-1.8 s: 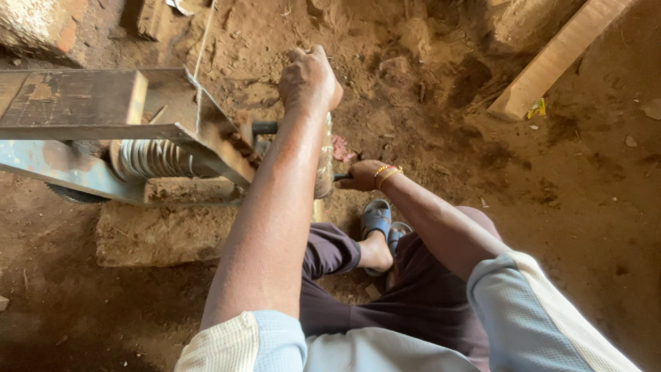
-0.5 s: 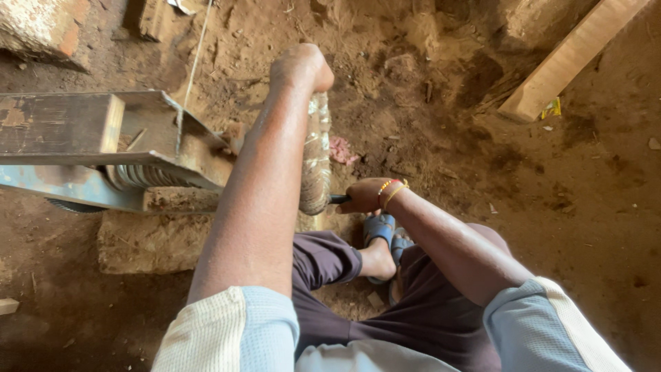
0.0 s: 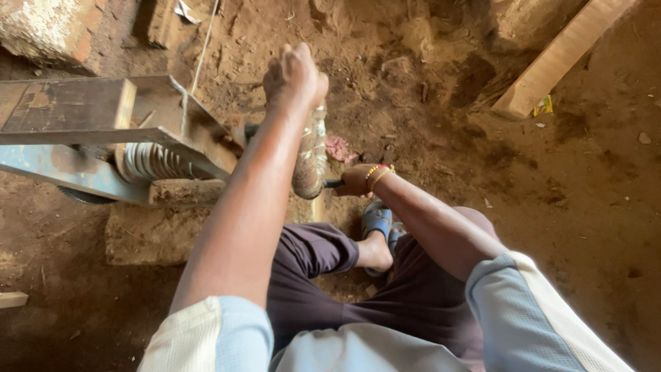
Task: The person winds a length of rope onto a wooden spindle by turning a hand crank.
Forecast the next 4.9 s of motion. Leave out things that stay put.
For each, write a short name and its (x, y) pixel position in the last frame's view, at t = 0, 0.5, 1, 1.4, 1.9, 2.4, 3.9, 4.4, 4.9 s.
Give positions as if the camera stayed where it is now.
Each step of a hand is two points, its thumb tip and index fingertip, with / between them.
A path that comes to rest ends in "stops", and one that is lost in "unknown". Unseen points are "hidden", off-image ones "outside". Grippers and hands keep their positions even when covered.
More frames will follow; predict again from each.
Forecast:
cloth-wrapped crank wheel with black handle: (312, 139) (312, 138) (316, 145) (314, 143) (313, 136) (311, 126) (306, 130) (301, 127) (297, 115)
left hand: (312, 78)/(301, 60) (310, 107)/(299, 63) (309, 89)/(304, 59) (313, 80)/(304, 56) (312, 72)/(305, 65) (318, 70)/(310, 59) (317, 93)/(304, 49) (314, 73)/(291, 43) (318, 140)/(272, 107)
right hand: (333, 195)/(358, 196) (335, 197)/(357, 196) (340, 201)/(354, 193) (344, 204)/(354, 191) (349, 205)/(347, 187) (350, 189)/(345, 174) (336, 140)/(347, 127) (337, 101)/(352, 106) (339, 64)/(356, 77)

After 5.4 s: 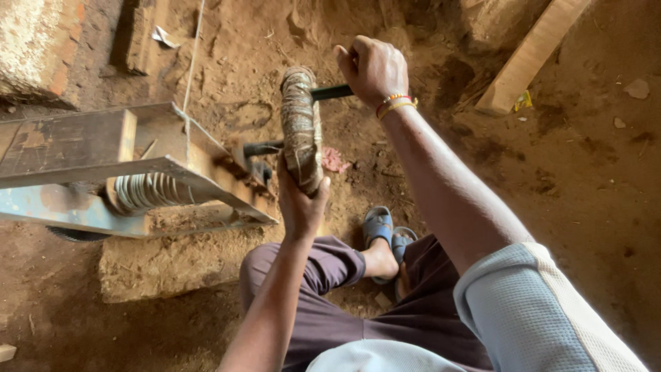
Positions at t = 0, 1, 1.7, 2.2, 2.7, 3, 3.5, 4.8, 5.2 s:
left hand: (321, 176)/(283, 147) (328, 193)/(287, 166) (326, 190)/(280, 169) (317, 175)/(285, 150) (318, 161)/(284, 136) (314, 153)/(280, 133) (311, 117)/(284, 112) (304, 71)/(293, 86) (312, 129)/(288, 79)
right hand: (337, 47)/(357, 63) (336, 29)/(356, 45) (336, 26)/(357, 42) (330, 52)/(344, 59) (327, 77)/(341, 78) (328, 81)/(340, 82) (332, 109)/(338, 94) (334, 149)/(343, 135) (335, 158)/(345, 146)

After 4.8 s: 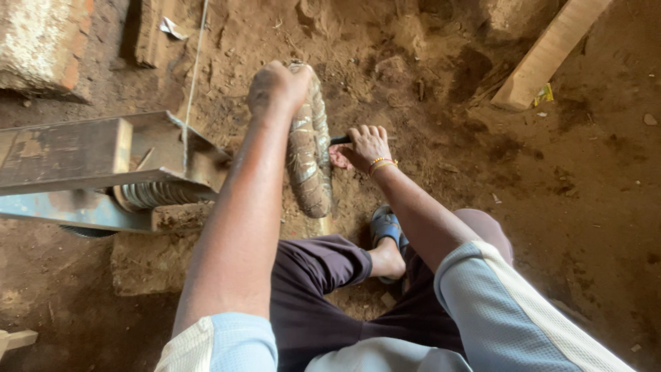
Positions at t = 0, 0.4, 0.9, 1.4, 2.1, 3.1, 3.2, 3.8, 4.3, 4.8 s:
left hand: (306, 75)/(296, 90) (315, 133)/(289, 84) (312, 143)/(289, 92) (310, 147)/(289, 98) (304, 121)/(291, 78) (302, 89)/(300, 77) (302, 86)/(299, 75) (308, 89)/(301, 81) (313, 90)/(306, 86) (308, 86)/(294, 64)
right hand: (340, 151)/(349, 136) (341, 159)/(351, 147) (337, 171)/(351, 159) (342, 185)/(354, 174) (344, 204)/(355, 191) (350, 214)/(351, 201) (350, 214)/(351, 199) (353, 203)/(353, 187) (361, 190)/(362, 181) (359, 175)/(359, 169)

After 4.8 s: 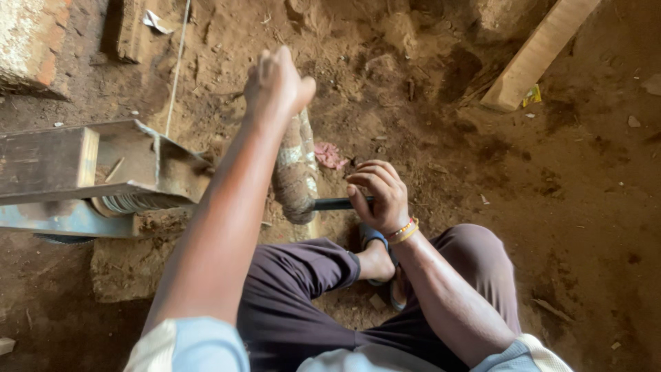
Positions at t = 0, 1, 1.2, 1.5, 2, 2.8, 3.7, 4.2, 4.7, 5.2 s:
cloth-wrapped crank wheel with black handle: (295, 150) (300, 163) (300, 160) (298, 154) (297, 154) (290, 132) (292, 131) (296, 132) (301, 143) (305, 150)
left hand: (300, 87)/(284, 63) (308, 115)/(297, 79) (307, 103)/(299, 76) (310, 98)/(301, 78) (309, 92)/(288, 72) (312, 177)/(267, 150) (313, 159)/(265, 128) (321, 157)/(289, 117) (301, 141)/(294, 88) (303, 117)/(293, 74)
right hand: (352, 184)/(352, 178) (359, 151)/(359, 150) (343, 137)/(350, 137) (335, 117)/(347, 122) (331, 77)/(349, 89) (331, 44)/(349, 57) (330, 31)/(345, 45) (329, 32)/(343, 48) (326, 91)/(336, 71) (327, 104)/(338, 74)

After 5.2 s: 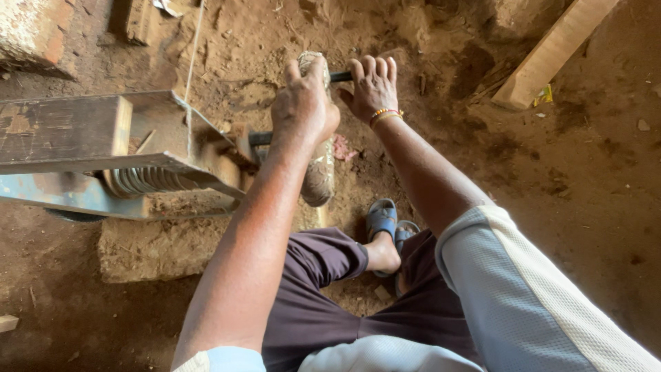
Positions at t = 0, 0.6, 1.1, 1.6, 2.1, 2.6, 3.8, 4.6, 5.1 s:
cloth-wrapped crank wheel with black handle: (317, 136) (314, 139) (313, 135) (311, 134) (313, 132) (312, 138) (317, 143) (310, 138) (303, 134)
left hand: (319, 101)/(312, 57) (323, 88)/(316, 61) (315, 62)/(311, 54) (311, 41)/(311, 39) (315, 24)/(316, 28) (325, 46)/(308, 42) (316, 104)/(315, 68) (316, 132)/(306, 87) (311, 141)/(303, 94)
right hand: (340, 92)/(352, 62) (340, 112)/(350, 75) (338, 122)/(350, 85) (337, 125)/(349, 90) (337, 134)/(351, 105) (339, 138)/(350, 114) (342, 163)/(354, 142) (338, 176)/(356, 163) (343, 191)/(353, 173)

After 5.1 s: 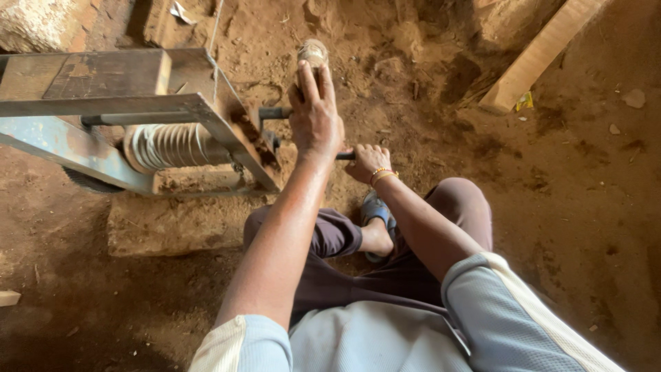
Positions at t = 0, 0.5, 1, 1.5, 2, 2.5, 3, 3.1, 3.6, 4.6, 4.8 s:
cloth-wrapped crank wheel with black handle: (314, 109) (318, 113) (324, 119) (324, 117) (324, 110) stops
left hand: (323, 109)/(320, 64) (320, 93)/(323, 54) (319, 84)/(320, 56) (318, 70)/(319, 51) (322, 59)/(329, 49) (319, 58)/(318, 55) (318, 59)/(317, 58) (317, 59)/(317, 58) (321, 59)/(312, 37) (318, 77)/(319, 40) (320, 69)/(322, 47)
right hand: (347, 168)/(356, 153) (347, 177)/(357, 166) (348, 183)/(359, 169) (353, 180)/(356, 165) (355, 176)/(355, 157) (359, 168)/(359, 152) (369, 144)/(369, 137) (378, 137)/(373, 136) (391, 125)/(380, 129) (364, 113)/(367, 106) (360, 109)/(361, 103)

